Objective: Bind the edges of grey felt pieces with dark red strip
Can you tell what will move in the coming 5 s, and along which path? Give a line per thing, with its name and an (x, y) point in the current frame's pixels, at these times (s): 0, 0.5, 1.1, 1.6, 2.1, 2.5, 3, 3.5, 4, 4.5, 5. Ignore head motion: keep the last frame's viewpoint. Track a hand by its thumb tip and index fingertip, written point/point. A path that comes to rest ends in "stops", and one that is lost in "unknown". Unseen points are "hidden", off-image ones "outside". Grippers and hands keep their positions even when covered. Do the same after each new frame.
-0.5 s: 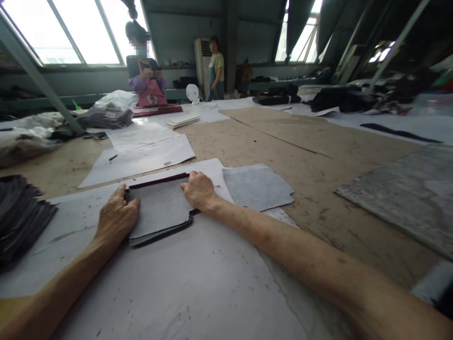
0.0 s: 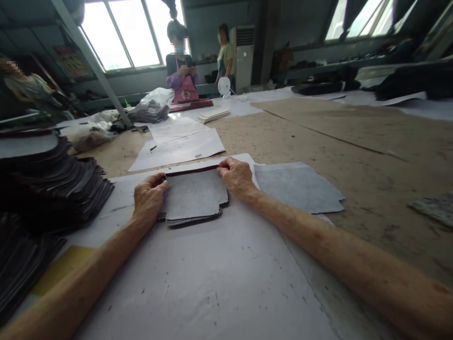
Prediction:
grey felt piece with dark red edge: (297, 187) (297, 187) (290, 182) (288, 176) (289, 178) (288, 173) (311, 187) (366, 220) (234, 301) (231, 309) (230, 310)
right hand: (221, 168)/(220, 166) (215, 166)/(216, 166) (283, 213)/(278, 198) (303, 197)/(285, 187) (291, 200)/(285, 196) (284, 185)/(282, 188) unknown

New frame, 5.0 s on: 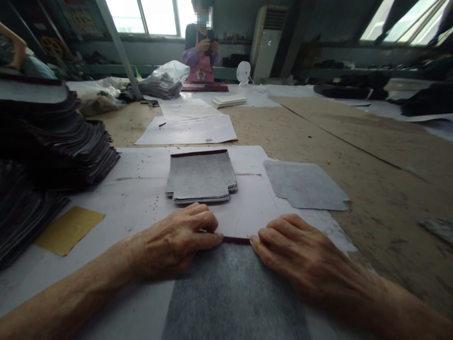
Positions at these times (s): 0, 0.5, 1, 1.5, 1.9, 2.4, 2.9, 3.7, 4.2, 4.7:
grey felt piece with dark red edge: (232, 291) (233, 290) (233, 293) (246, 298) (272, 297) (279, 306) (283, 306) (278, 301) (241, 276) (238, 286)
left hand: (196, 241)/(218, 250) (200, 236)/(221, 240) (218, 229)/(238, 218) (232, 250)/(247, 253) (258, 246)/(275, 238) (260, 255)/(290, 248) (265, 272)/(290, 251) (254, 259)/(284, 246) (234, 243)/(249, 215) (223, 237)/(238, 231)
right hand: (268, 255)/(251, 248) (264, 258)/(259, 259) (262, 263)/(262, 265) (262, 261)/(265, 268) (295, 244)/(282, 228) (346, 281)/(311, 262) (329, 281)/(296, 255) (320, 273)/(293, 253) (316, 254)/(294, 246) (280, 257)/(258, 244)

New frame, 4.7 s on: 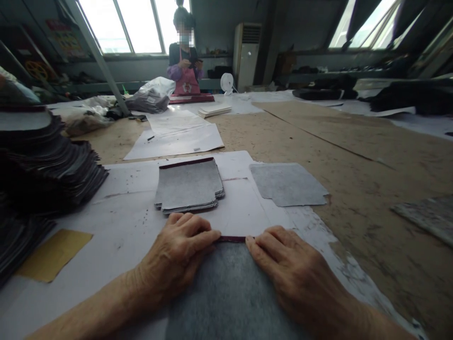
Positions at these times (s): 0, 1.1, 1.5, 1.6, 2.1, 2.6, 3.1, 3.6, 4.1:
grey felt piece with dark red edge: (228, 289) (207, 284) (203, 281) (202, 280) (203, 279) (205, 281) (199, 281) (198, 284) (202, 288)
left hand: (211, 242)/(226, 235) (185, 242)/(204, 240) (189, 243)/(205, 240) (186, 242)/(204, 239) (180, 235)/(196, 238) (165, 228)/(184, 225) (169, 282)/(192, 261) (169, 292)/(190, 267) (169, 288)/(187, 273)
right hand: (265, 255)/(246, 245) (231, 246)/(213, 236) (219, 243)/(207, 246) (218, 243)/(205, 247) (218, 242)/(202, 237) (215, 244)/(196, 237) (217, 242)/(188, 234) (214, 238)/(182, 234) (208, 240)/(185, 236)

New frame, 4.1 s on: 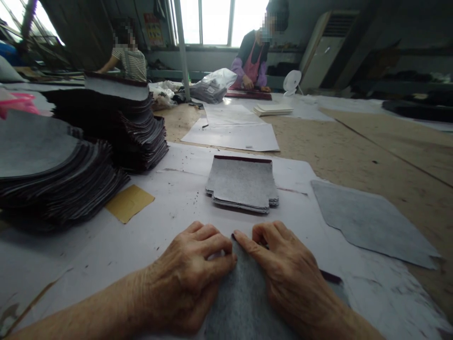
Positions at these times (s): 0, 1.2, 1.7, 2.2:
grey felt piece with dark red edge: (251, 297) hidden hidden (273, 281)

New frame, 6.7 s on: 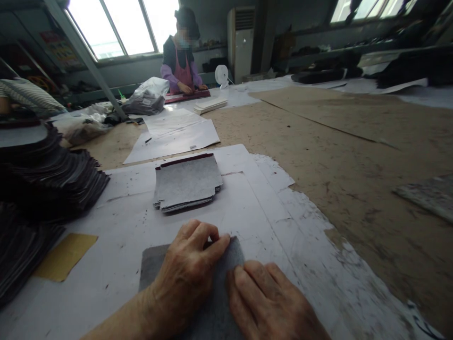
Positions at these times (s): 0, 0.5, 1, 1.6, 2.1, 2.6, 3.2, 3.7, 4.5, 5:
grey felt piece with dark red edge: (212, 295) (208, 299) (218, 294) (219, 294) (220, 296) (206, 300) (199, 301) (180, 304) (165, 302) (163, 299)
left hand: (214, 245)/(234, 239) (226, 263)/(237, 242) (224, 262)/(238, 242) (223, 254)/(240, 243) (216, 246)/(227, 231) (190, 256)/(210, 245) (190, 256)/(207, 256) (164, 254)/(184, 251) (166, 261)/(178, 260) (142, 262)/(156, 266)
right hand: (241, 292)/(230, 291) (245, 289)/(232, 291) (260, 252)/(244, 252) (261, 255)/(242, 251) (259, 257)/(237, 249) (262, 256)/(228, 247) (257, 225)/(242, 225) (222, 260)/(206, 250) (189, 262)/(179, 252) (194, 260)/(174, 248)

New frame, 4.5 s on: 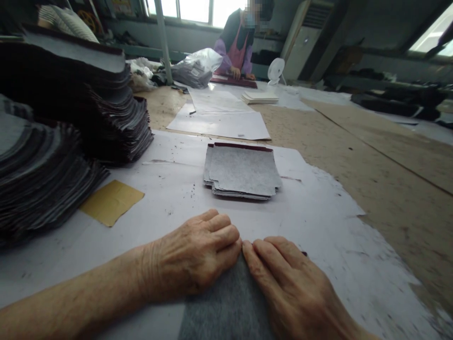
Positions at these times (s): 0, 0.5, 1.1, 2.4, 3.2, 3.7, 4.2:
grey felt piece with dark red edge: (232, 300) (229, 296) (224, 288) (220, 292) (217, 277) (215, 268) (280, 236)
left hand: (234, 254)/(237, 255) (201, 243)/(214, 253) (195, 232)/(214, 242) (192, 279)/(191, 286) (207, 257)/(207, 250) (196, 260)/(196, 263) (227, 198)/(211, 211)
right hand: (269, 268)/(243, 248) (268, 265)/(238, 241) (241, 257)/(223, 249) (240, 249)/(203, 236) unknown

